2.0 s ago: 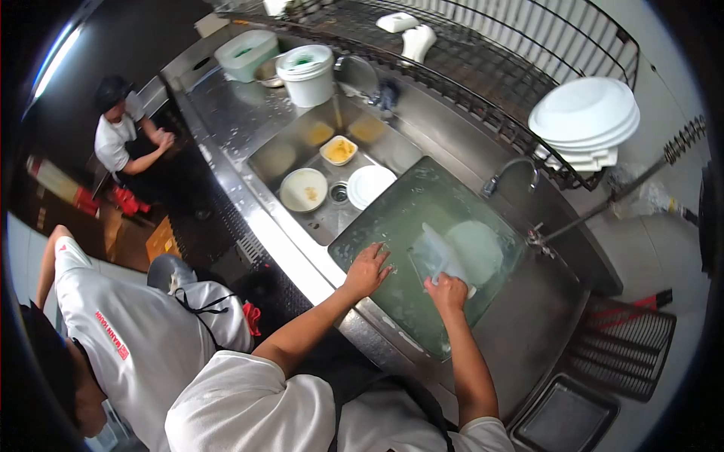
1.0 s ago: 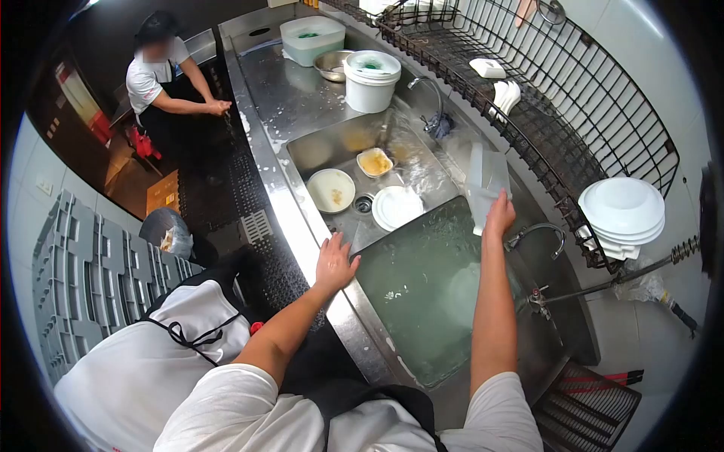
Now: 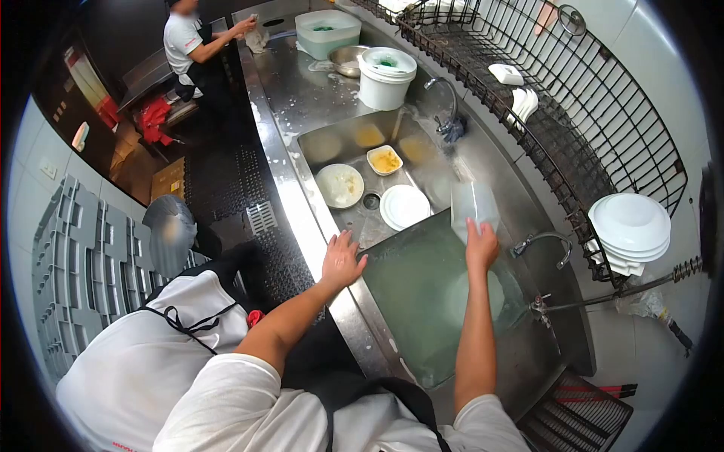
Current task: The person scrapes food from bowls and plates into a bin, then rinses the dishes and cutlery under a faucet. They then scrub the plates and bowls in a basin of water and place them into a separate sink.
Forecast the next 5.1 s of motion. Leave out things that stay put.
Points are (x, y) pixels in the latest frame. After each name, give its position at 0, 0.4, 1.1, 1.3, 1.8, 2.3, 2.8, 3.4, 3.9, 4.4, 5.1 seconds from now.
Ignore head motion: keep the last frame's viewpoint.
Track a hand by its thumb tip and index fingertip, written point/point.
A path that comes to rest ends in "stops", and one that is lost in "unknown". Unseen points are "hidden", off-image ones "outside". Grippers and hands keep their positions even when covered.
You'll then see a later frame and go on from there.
translucent plastic container: (474, 209) (473, 277) (442, 287) (444, 291) (426, 285) (429, 229) (428, 210) (438, 217) (435, 138) (411, 164) (345, 113)
steel strainer bowl: (347, 61) (347, 61) (347, 56) (334, 64) (334, 103) (394, 169) (380, 168) (368, 177) (364, 182) (334, 183) (312, 156)
left hand: (365, 257)/(356, 245) (355, 192)/(352, 178) (349, 71)/(348, 67) (318, 75)/(311, 74) (308, 115)/(301, 104) (399, 171)/(412, 163) (404, 187)/(416, 183) (346, 183)/(352, 162) (337, 187)/(336, 173) (306, 186)/(307, 173) (294, 164)/(298, 154)
right hand: (470, 221)/(480, 226) (447, 299)/(455, 299) (410, 309)/(420, 314) (418, 311)/(425, 324) (440, 309)/(434, 311) (452, 255)/(444, 266) (444, 229)/(441, 244) (454, 231)/(444, 243) (452, 135)/(443, 151) (417, 178)/(409, 190) (350, 117)/(357, 132)

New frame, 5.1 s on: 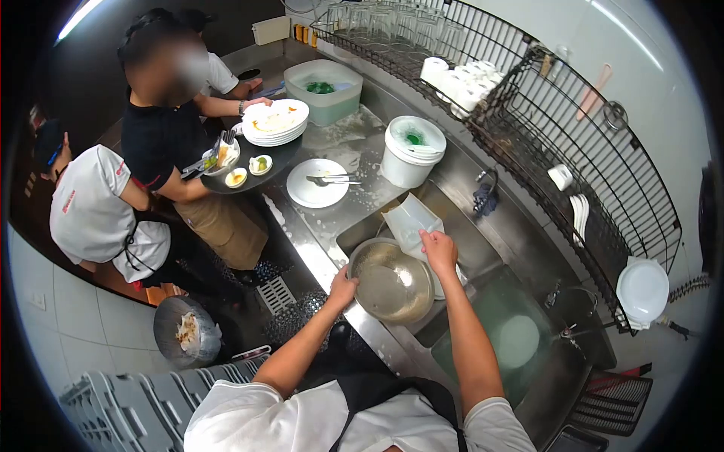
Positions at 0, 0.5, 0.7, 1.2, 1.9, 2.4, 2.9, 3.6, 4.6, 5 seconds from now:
translucent plastic container: (413, 225) (456, 257) (483, 323) (488, 359) (479, 344) (481, 351) (480, 347) (475, 340) (478, 330) (478, 330)
steel strainer bowl: (390, 281) (390, 257) (396, 256) (422, 222) (356, 155) (349, 103) (373, 124) stops
metal fork: (334, 181) (334, 181) (334, 181) (334, 181) (334, 181) (334, 181) (334, 181) (341, 167) (421, 221) (434, 233)
left hand: (356, 280)/(354, 265) (359, 252)/(358, 239) (368, 254)/(368, 243) (391, 229)/(388, 221) (334, 175)/(325, 172) (333, 113)/(321, 113) (359, 121)/(352, 126) (328, 161)/(326, 152) (417, 224)/(418, 228) (441, 236)/(440, 237)
right hand: (422, 232)/(428, 246) (450, 276)/(459, 284) (473, 336)/(478, 345) (468, 366)/(470, 370) (450, 359)/(455, 361) (450, 360)/(458, 364) (445, 354)/(453, 358) (450, 346)/(457, 343) (465, 209)/(471, 193) (442, 227)/(447, 214)

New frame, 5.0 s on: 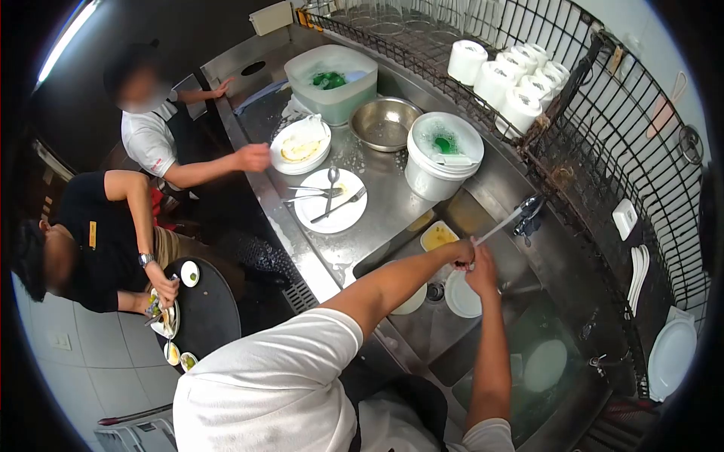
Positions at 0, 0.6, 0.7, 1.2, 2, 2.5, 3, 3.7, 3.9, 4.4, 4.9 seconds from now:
metal fork: (465, 260) (458, 264) (455, 273) (433, 266) hidden hidden hidden hidden hidden hidden hidden
bunch of metal spoons and forks: (163, 313) (163, 313) (163, 313) (163, 313) (163, 313) (163, 313) (322, 176) (321, 171) (323, 167) (328, 175) (335, 172)
sauce-stained paper napkin: hidden hidden hidden (339, 167) (339, 167) (339, 167) (344, 182) (367, 199) (371, 190) (390, 122) (380, 128)
left hand: (472, 264)/(471, 266) (463, 252)/(464, 254) (461, 259)/(462, 268) (427, 276)/(422, 274) (332, 79)/(330, 80) (329, 110)/(333, 110) (319, 196)/(321, 192) (327, 194)/(330, 174) (332, 189)/(333, 181) (315, 194)/(320, 200) (330, 201)/(331, 177)
right hand: (473, 261)/(480, 244) (456, 265)/(452, 265) (457, 265)/(453, 267) (449, 255)/(444, 255) (383, 251)/(386, 250) (349, 182)/(354, 165) (347, 179)/(347, 175) (361, 193)/(366, 196) (361, 179)/(362, 182) (381, 116)/(385, 118) (376, 194)/(377, 193)

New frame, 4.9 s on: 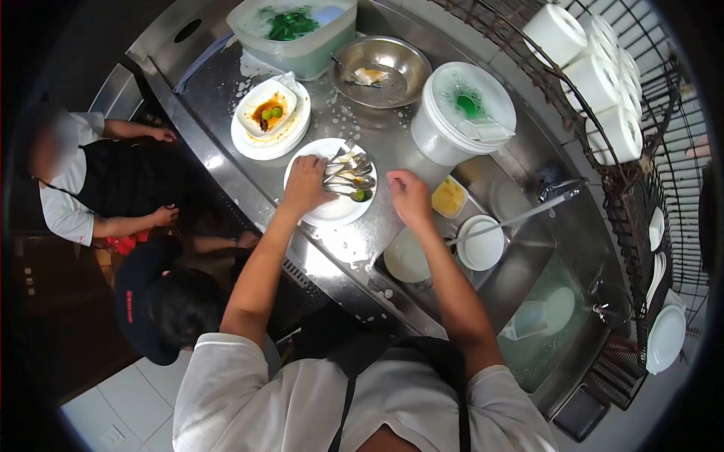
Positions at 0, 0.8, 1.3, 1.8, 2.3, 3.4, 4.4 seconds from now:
bunch of metal spoons and forks: (345, 175) (340, 187) (354, 184) (367, 190) (344, 159) (496, 219) (459, 267)
folded stained napkin: hidden (337, 164) (384, 61) stops
small green citrus half: (361, 195) (361, 195) (361, 195) (378, 177) hidden hidden hidden
left hand: (331, 193)/(327, 161) (323, 197)/(324, 193) (336, 200)/(334, 192) (351, 218)/(347, 209) (330, 179)/(325, 169) (484, 238)/(480, 228) (464, 263)/(460, 268)
right hand: (393, 180)/(392, 176) (336, 156)/(334, 152) (406, 184)/(404, 183) (380, 184)/(383, 179) (392, 104)/(388, 102) (503, 208)/(502, 205) (463, 237)/(463, 233)

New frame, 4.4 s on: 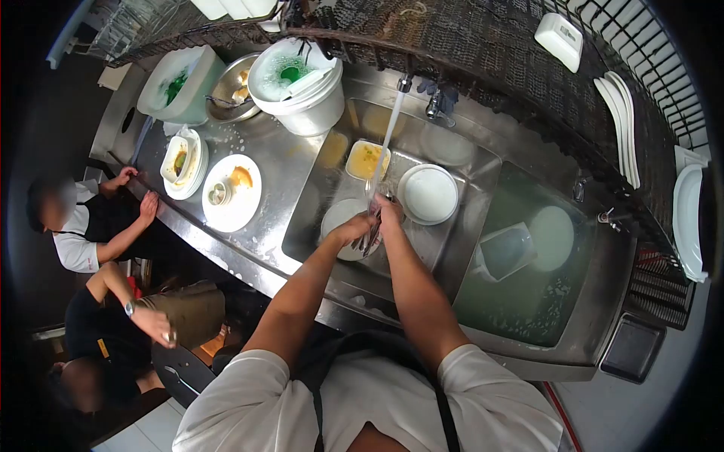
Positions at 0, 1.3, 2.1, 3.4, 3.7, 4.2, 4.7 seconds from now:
bunch of metal spoons and forks: (373, 226) (312, 195) (178, 91) hidden hidden hidden hidden
small white sauce dish: (219, 192) (219, 192) (219, 192) (207, 190) (206, 197) (229, 205) (374, 176)
small white sauce dish: (233, 210) (233, 210) (233, 210) (233, 210) (233, 210) (232, 208) (374, 178)
left hand: (377, 220)/(381, 226) (325, 183)/(328, 197) (176, 79)/(180, 80) (199, 190)/(201, 186) (198, 196)/(201, 191) (222, 199)/(229, 200) (374, 156)/(382, 161)
right hand: (376, 194)/(379, 191) (383, 235)/(385, 228) (214, 216)/(220, 187) (228, 215)/(231, 208) (204, 130)/(216, 126) (229, 200)/(238, 193) (376, 158)/(383, 163)

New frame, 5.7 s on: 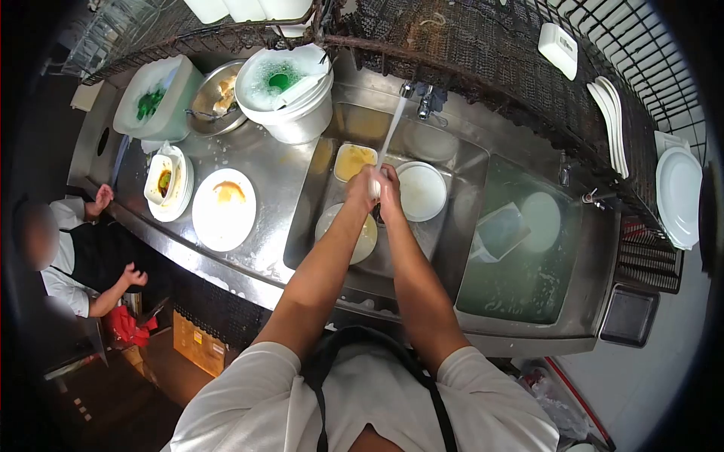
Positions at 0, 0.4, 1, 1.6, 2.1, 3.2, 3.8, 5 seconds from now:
small white sauce dish: (374, 188) (373, 180) (385, 184) (378, 199) (255, 112) (248, 86) hidden hidden
small white sauce dish: (374, 190) (370, 184) (384, 185) (380, 201) (242, 102) (229, 152) hidden hidden
left hand: (368, 167)/(374, 169) (360, 162)/(370, 164) (367, 159)/(383, 160) (382, 180)/(371, 180) (238, 98)/(247, 87) (248, 77)/(249, 62) (271, 85)/(266, 83) (258, 73)/(247, 67)
right hand: (381, 170)/(380, 167) (382, 164)/(383, 161) (392, 171)/(392, 165) (386, 182)/(375, 178) (284, 76)/(277, 73) (302, 38)/(315, 36) (412, 233)/(411, 229) (523, 249)/(520, 247)

